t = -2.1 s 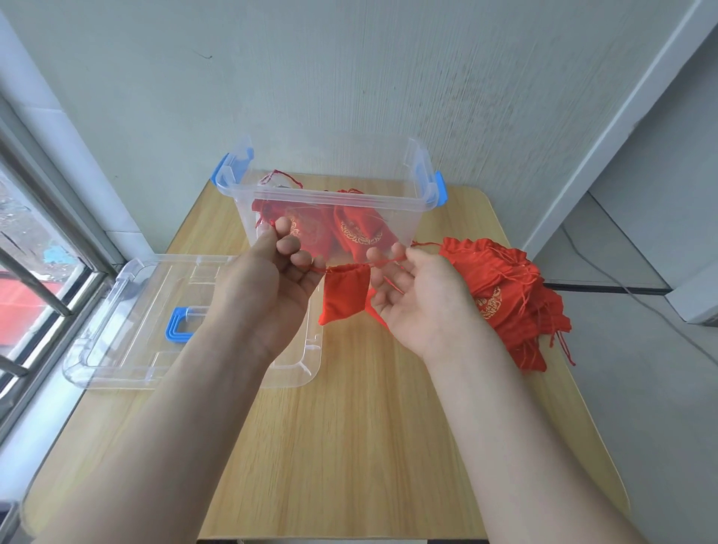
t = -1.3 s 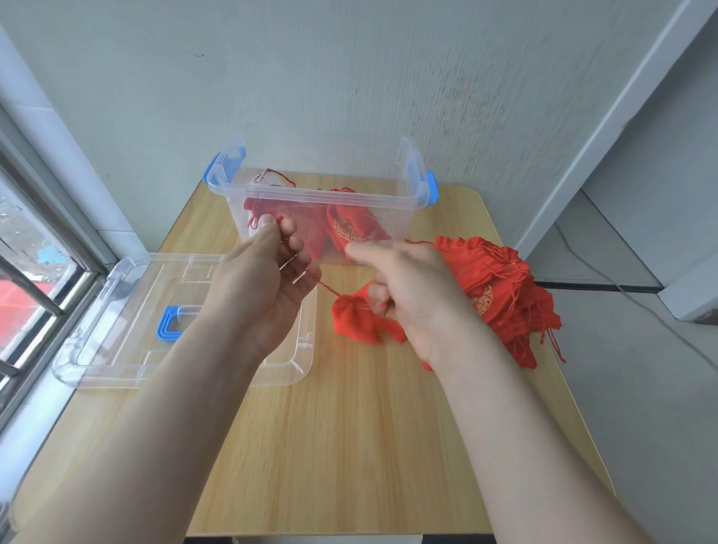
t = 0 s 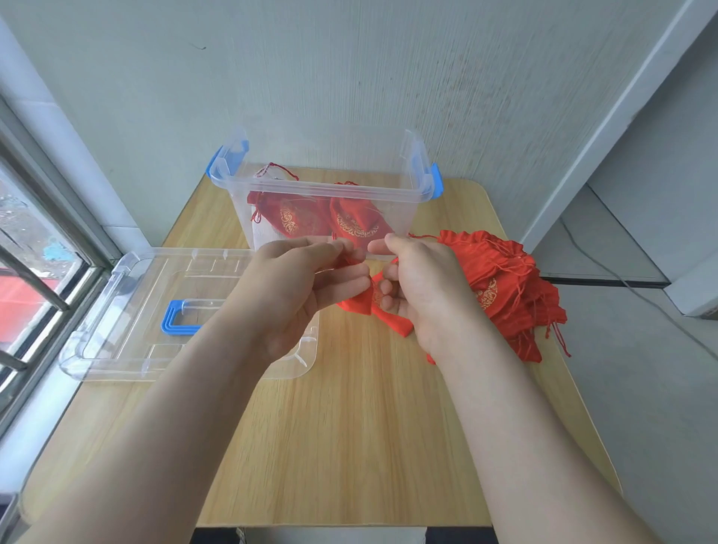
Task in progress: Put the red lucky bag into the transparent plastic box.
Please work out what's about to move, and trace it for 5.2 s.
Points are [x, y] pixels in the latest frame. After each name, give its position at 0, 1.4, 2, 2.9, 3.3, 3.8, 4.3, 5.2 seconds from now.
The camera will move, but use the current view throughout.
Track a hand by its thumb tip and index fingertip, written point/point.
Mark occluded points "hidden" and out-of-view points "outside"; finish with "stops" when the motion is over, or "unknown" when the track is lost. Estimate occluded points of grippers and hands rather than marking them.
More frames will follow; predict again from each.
red drawstring lucky bag: [358, 296] [353, 345] [340, 322] [345, 308] [357, 289] [361, 283] [360, 292] [343, 291]
left hand: [336, 254]/[348, 258] [367, 300]/[376, 325] [345, 265]/[357, 285] [335, 275]/[336, 255] [344, 271]/[343, 263] [348, 259]/[348, 259] [338, 237]/[348, 290] [326, 252]/[319, 280]
right hand: [389, 241]/[370, 251] [374, 222]/[366, 247] [342, 282]/[347, 260] [353, 269]/[349, 272] [357, 263]/[351, 269] [353, 255]/[349, 261] [356, 254]/[352, 264] [369, 263]/[365, 272]

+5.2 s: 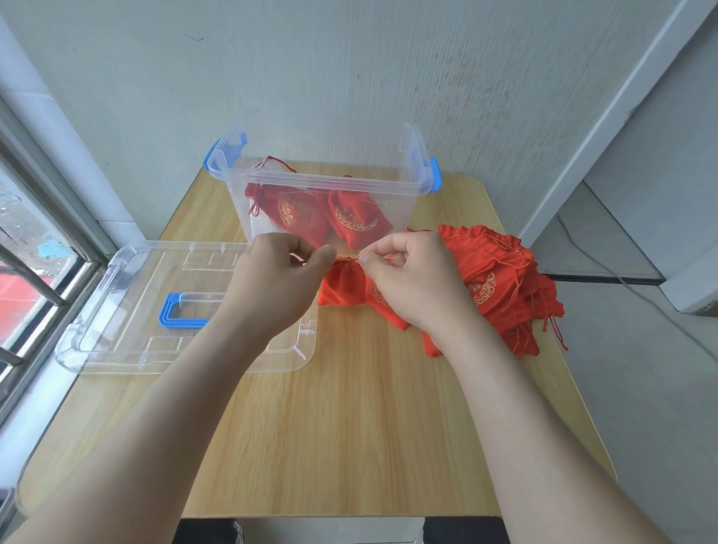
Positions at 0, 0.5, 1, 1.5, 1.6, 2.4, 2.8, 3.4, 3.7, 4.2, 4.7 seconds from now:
red drawstring lucky bag: [342, 284] [343, 282] [329, 307] [331, 310] [334, 311] [340, 320] [334, 317] [342, 319] [343, 316] [343, 354] [351, 373]
left hand: [325, 244]/[318, 273] [330, 239]/[329, 261] [314, 240]/[320, 258] [332, 236]/[329, 273] [335, 241]/[330, 278] [345, 271]/[347, 274] [333, 267]/[339, 284] [348, 274]/[348, 297] [333, 273]/[346, 286] [330, 335]/[346, 352] [339, 355]/[321, 325]
right hand: [368, 255]/[364, 264] [353, 245]/[364, 265] [356, 253]/[346, 255] [340, 253]/[337, 256] [340, 259]/[344, 267] [357, 254]/[358, 270] [362, 274]/[385, 299] [356, 238]/[356, 262] [360, 275]/[352, 260] [352, 328]/[335, 323] [371, 355]/[353, 358]

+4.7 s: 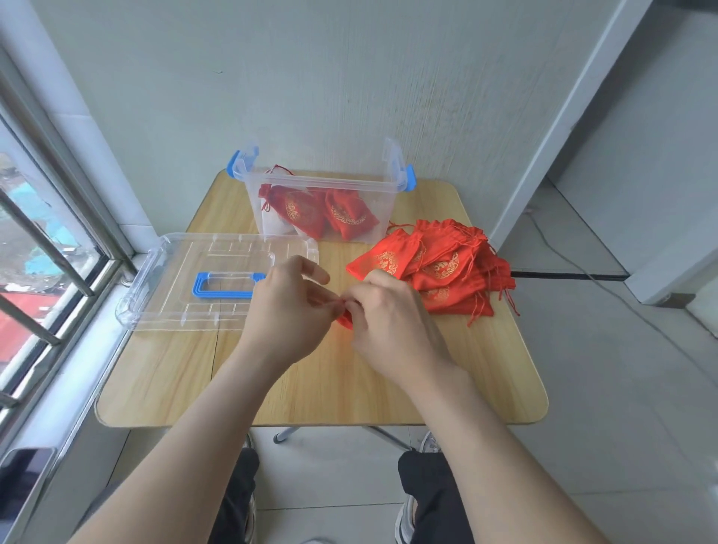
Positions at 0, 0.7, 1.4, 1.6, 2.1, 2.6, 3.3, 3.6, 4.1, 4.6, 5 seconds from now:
red drawstring lucky bag: [346, 319] [349, 321] [352, 276] [344, 270] [351, 284] [354, 272] [343, 282] [338, 276] [352, 277] [342, 279] [354, 279]
left hand: [337, 305]/[323, 283] [333, 289]/[354, 278] [351, 253]/[356, 236] [348, 238]/[350, 228] [349, 257]/[348, 278] [338, 224]/[346, 257] [325, 224]/[338, 245] [291, 219]/[289, 225] [320, 238]/[318, 237] [340, 235]/[331, 268] [332, 236]/[312, 270]
right hand: [360, 306]/[347, 309] [360, 291]/[351, 294] [360, 245]/[357, 244] [359, 242]/[353, 239] [362, 255]/[355, 257] [361, 248]/[354, 249] [353, 252]/[348, 251] [363, 256]/[353, 249] [368, 253]/[361, 260] [360, 253]/[354, 262] [368, 253]/[365, 258]

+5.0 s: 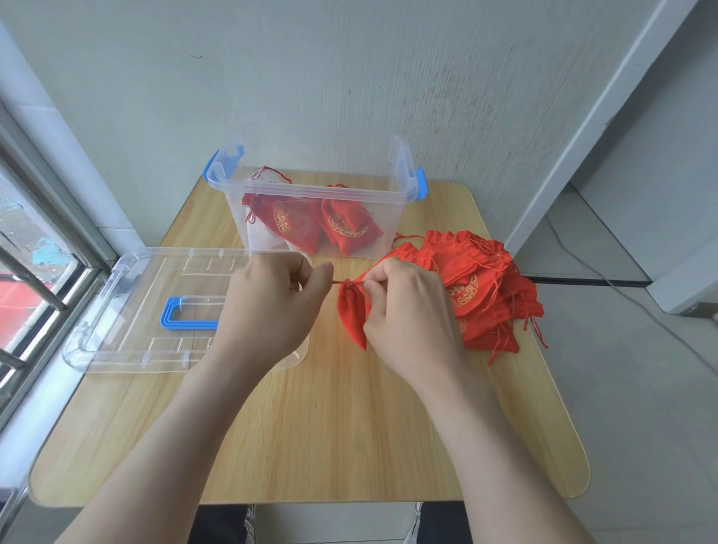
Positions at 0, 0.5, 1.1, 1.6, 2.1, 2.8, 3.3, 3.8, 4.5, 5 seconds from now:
red drawstring lucky bag: [352, 312] [354, 310] [343, 260] [370, 130] [368, 168] [366, 214] stops
red drawstring lucky bag with gold emblem: [394, 258] [394, 258] [394, 258] [394, 258] [387, 268] [380, 281] [372, 282] [350, 297] [349, 285] [343, 283]
left hand: [325, 261]/[299, 304] [287, 257]/[303, 260] [321, 249]/[317, 267] [315, 288]/[328, 292] [317, 295]/[334, 299] [326, 301]/[335, 299] [331, 243]/[344, 295] [330, 250]/[329, 244] [270, 227]/[297, 224] [276, 219]/[296, 226]
right hand: [370, 280]/[366, 286] [378, 277]/[372, 283] [351, 263]/[367, 233] [380, 162]/[362, 128] [344, 229]/[331, 210] [398, 279]/[400, 273] [398, 288]/[396, 223] [386, 260]/[381, 245] [392, 259]/[386, 248] [406, 244]/[392, 235]

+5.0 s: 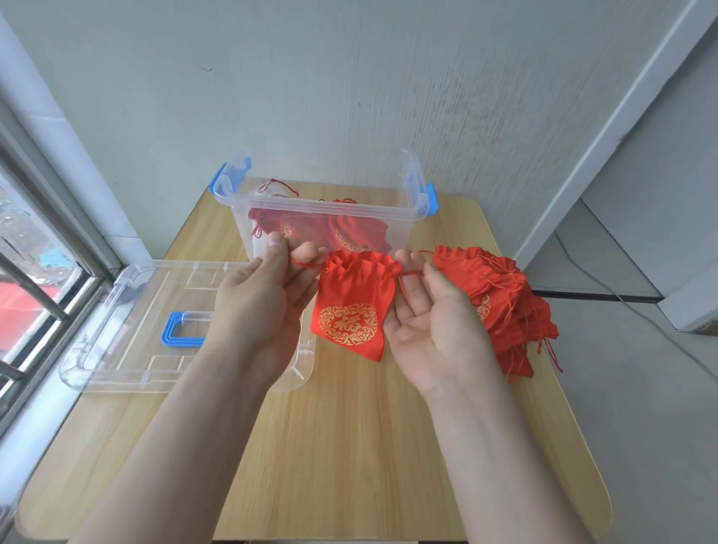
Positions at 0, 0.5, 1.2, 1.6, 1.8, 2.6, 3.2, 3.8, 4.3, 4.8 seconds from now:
red drawstring lucky bag with gold emblem: [352, 305] [350, 305] [342, 315] [346, 325] [344, 341] [355, 342] [372, 329] [374, 348] [382, 357] [358, 323]
left hand: [283, 236]/[304, 244] [270, 240]/[284, 249] [268, 246]/[281, 258] [307, 279]/[324, 263] [318, 272]/[333, 261] [361, 321]/[371, 329] [352, 302]/[361, 313] [357, 335]/[352, 356] [373, 331]/[368, 364] [355, 299]/[355, 331]
right hand: [418, 264]/[402, 253] [443, 278]/[434, 266] [439, 290]/[420, 278] [344, 310]/[343, 297] [342, 319]/[332, 330] [365, 296]/[340, 305] [415, 306]/[412, 276] [423, 278]/[416, 258] [389, 274]/[388, 256] [351, 315]/[345, 287]

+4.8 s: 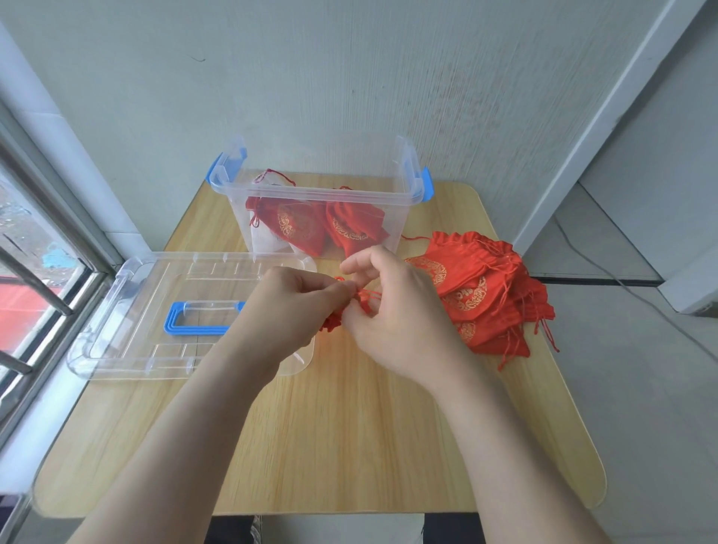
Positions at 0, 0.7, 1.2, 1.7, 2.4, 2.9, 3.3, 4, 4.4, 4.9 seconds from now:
red drawstring lucky bag with gold emblem: [355, 305] [346, 319] [345, 293] [372, 271] [349, 285] [361, 283] [352, 288] [351, 308] [350, 312] [363, 301]
left hand: [352, 283]/[353, 314] [341, 312]/[354, 329] [344, 304]/[341, 280] [347, 291]/[343, 282] [320, 263]/[323, 297] [345, 279]/[351, 287] [306, 264]/[320, 291] [319, 315]/[345, 329] [336, 305]/[318, 336] [315, 306]/[317, 325]
right hand: [348, 298]/[342, 271] [355, 306]/[332, 317] [355, 299]/[340, 306] [345, 286]/[339, 288] [354, 279]/[351, 283] [362, 276]/[359, 281] [351, 277]/[345, 283] [355, 319]/[342, 323] [354, 317]/[347, 327] [372, 325]/[363, 344]

